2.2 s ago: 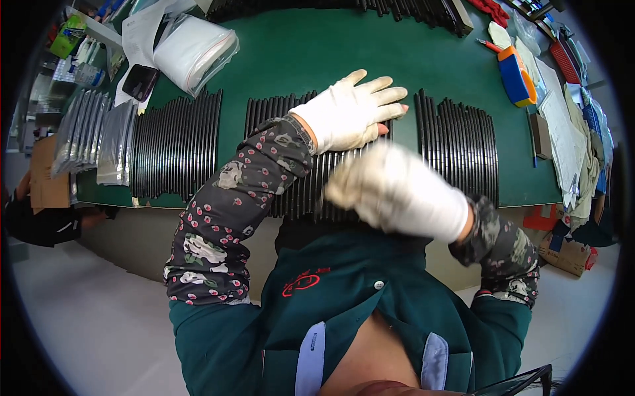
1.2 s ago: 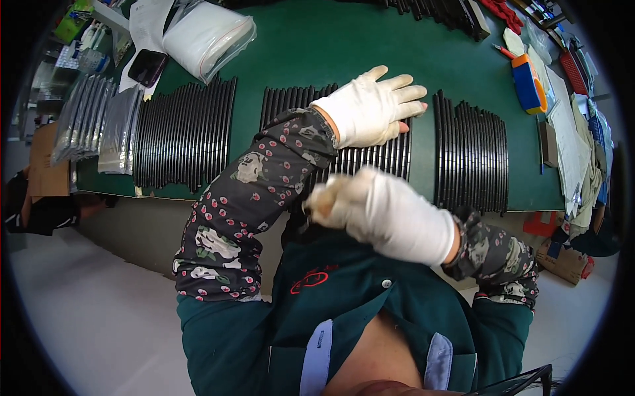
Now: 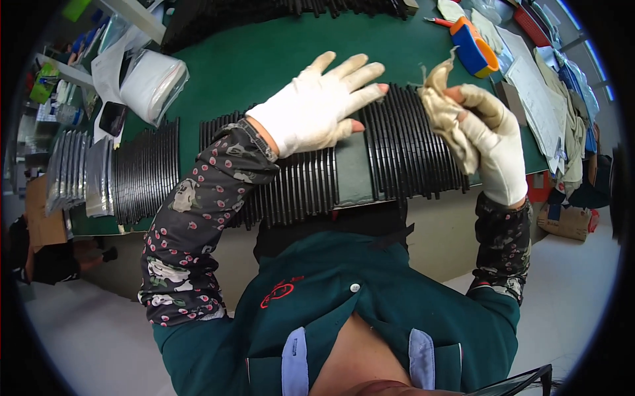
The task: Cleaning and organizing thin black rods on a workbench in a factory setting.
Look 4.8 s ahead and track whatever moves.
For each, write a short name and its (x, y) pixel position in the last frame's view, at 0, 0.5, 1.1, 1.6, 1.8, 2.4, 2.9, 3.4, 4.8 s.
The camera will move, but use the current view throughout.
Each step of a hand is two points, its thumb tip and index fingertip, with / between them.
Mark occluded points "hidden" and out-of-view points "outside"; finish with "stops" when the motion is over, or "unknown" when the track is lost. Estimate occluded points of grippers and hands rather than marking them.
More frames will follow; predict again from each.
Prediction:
beige wiping rag: (443, 111) (451, 120) (337, 213) (342, 166) (369, 246) (361, 242) (449, 235) (454, 135) (410, 216)
large batch of thin black rods: (273, 170) (295, 164) (298, 161) (298, 161) (298, 161) (298, 161) (298, 161) (331, 160) (332, 162)
small batch of thin black rods: (409, 142) (409, 142) (409, 142) (409, 142) (409, 142) (409, 142) (436, 144) (410, 151) (409, 158)
left hand: (351, 126)/(384, 86) (344, 165)/(376, 130) (367, 129)/(387, 97) (366, 129)/(387, 95) (369, 127)/(386, 94) (370, 128)/(389, 94) (450, 157)/(470, 132) (408, 126)/(428, 95) (411, 128)/(432, 102)
right hand: (457, 114)/(446, 96) (462, 120)/(453, 103) (360, 237)/(350, 232) (354, 189)/(343, 187) (386, 264)/(382, 258) (375, 240)/(361, 240) (466, 260)/(465, 250) (471, 154)/(468, 139) (417, 231)/(419, 232)

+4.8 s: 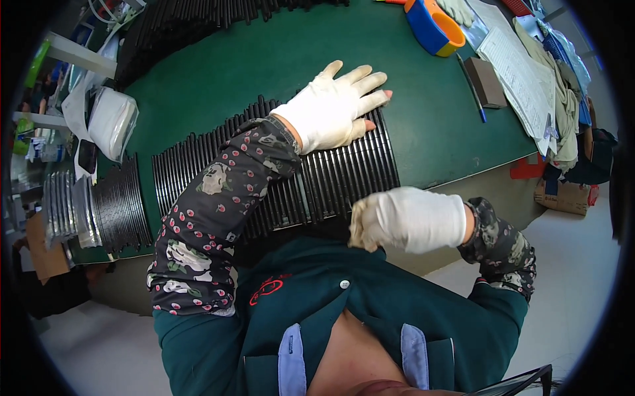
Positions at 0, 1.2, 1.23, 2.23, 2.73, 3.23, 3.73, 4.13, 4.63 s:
beige wiping rag: (362, 226) (418, 111) (418, 110) (397, 108) (369, 142) (352, 256) (361, 233) (309, 157) (316, 259)
large batch of thin black rods: (278, 176) (284, 153) (284, 153) (280, 167) (279, 169) (280, 167) (275, 166) (278, 172) (282, 174)
small batch of thin black rods: (365, 158) (360, 138) (360, 137) hidden hidden hidden hidden hidden hidden
left hand: (366, 124)/(386, 91) (371, 218)/(396, 168) (376, 217)/(396, 169) (369, 124)/(388, 91) (375, 123)/(393, 92) (382, 124)/(397, 93) (380, 119)/(394, 87) (349, 107)/(364, 75) (353, 109)/(367, 76)
right hand: (372, 241)/(373, 243) (421, 118)/(420, 108) (421, 119)/(421, 109) (405, 129)/(406, 115) (384, 172)/(381, 165) (361, 249)/(356, 246) (383, 244)/(376, 234) (328, 185)/(321, 181) (325, 251)/(326, 246)

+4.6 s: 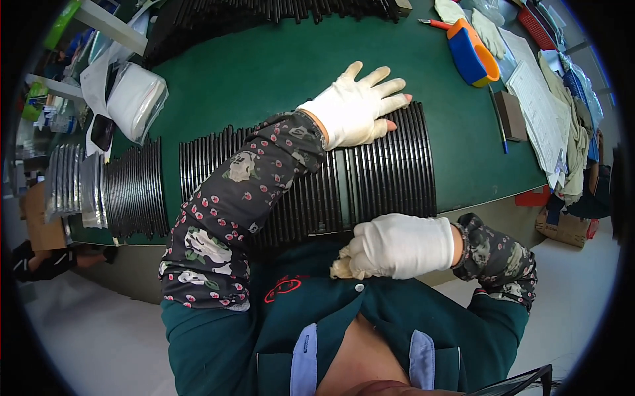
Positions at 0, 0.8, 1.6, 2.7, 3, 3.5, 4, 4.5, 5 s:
beige wiping rag: (344, 266) (391, 221) (451, 138) (335, 100) (309, 144) (314, 65) (299, 88) (269, 88) (235, 202)
large batch of thin black rods: (310, 178) (306, 178) (308, 168) (297, 172) (293, 171) (293, 171) (289, 174) (282, 174) (271, 176)
left hand: (389, 125)/(405, 95) (385, 126)/(402, 93) (393, 261)/(432, 222) (381, 262)/(418, 234) (387, 258)/(419, 232) (390, 253)/(417, 236) (332, 239)/(345, 200) (317, 264)/(343, 229) (324, 264)/(343, 230)
right hand: (354, 260)/(356, 255) (413, 238)/(414, 232) (458, 138)/(456, 128) (334, 121)/(342, 114) (318, 159)/(320, 150) (313, 63)/(311, 52) (305, 94)/(302, 85) (266, 109)/(272, 102) (239, 177)/(241, 169)

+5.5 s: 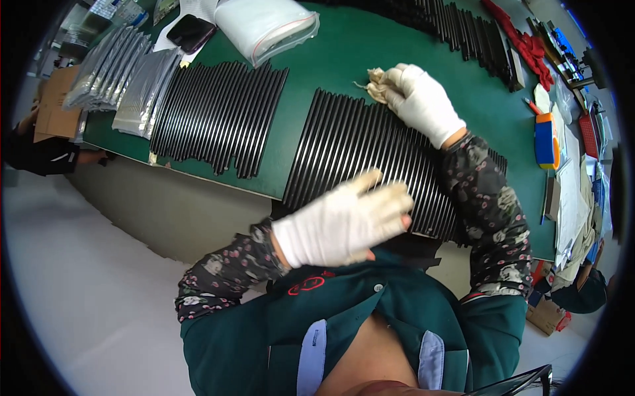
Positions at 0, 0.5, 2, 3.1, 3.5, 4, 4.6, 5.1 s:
beige wiping rag: (378, 85) (379, 81) (306, 269) (277, 238) (292, 249) (397, 158) (302, 264) (292, 181)
left hand: (362, 259)/(405, 219) (350, 229)/(383, 176) (374, 134)/(389, 99) (355, 117)/(377, 91) (355, 118)/(376, 91) (348, 154)/(375, 119) (357, 145)/(384, 116) (357, 145)/(383, 114)
right hand: (382, 90)/(385, 83) (384, 86)/(386, 77) (315, 265)/(313, 254) (296, 248)/(282, 239) (311, 244)/(300, 236) (412, 176)/(407, 163) (319, 259)/(307, 249) (301, 208)/(286, 196)

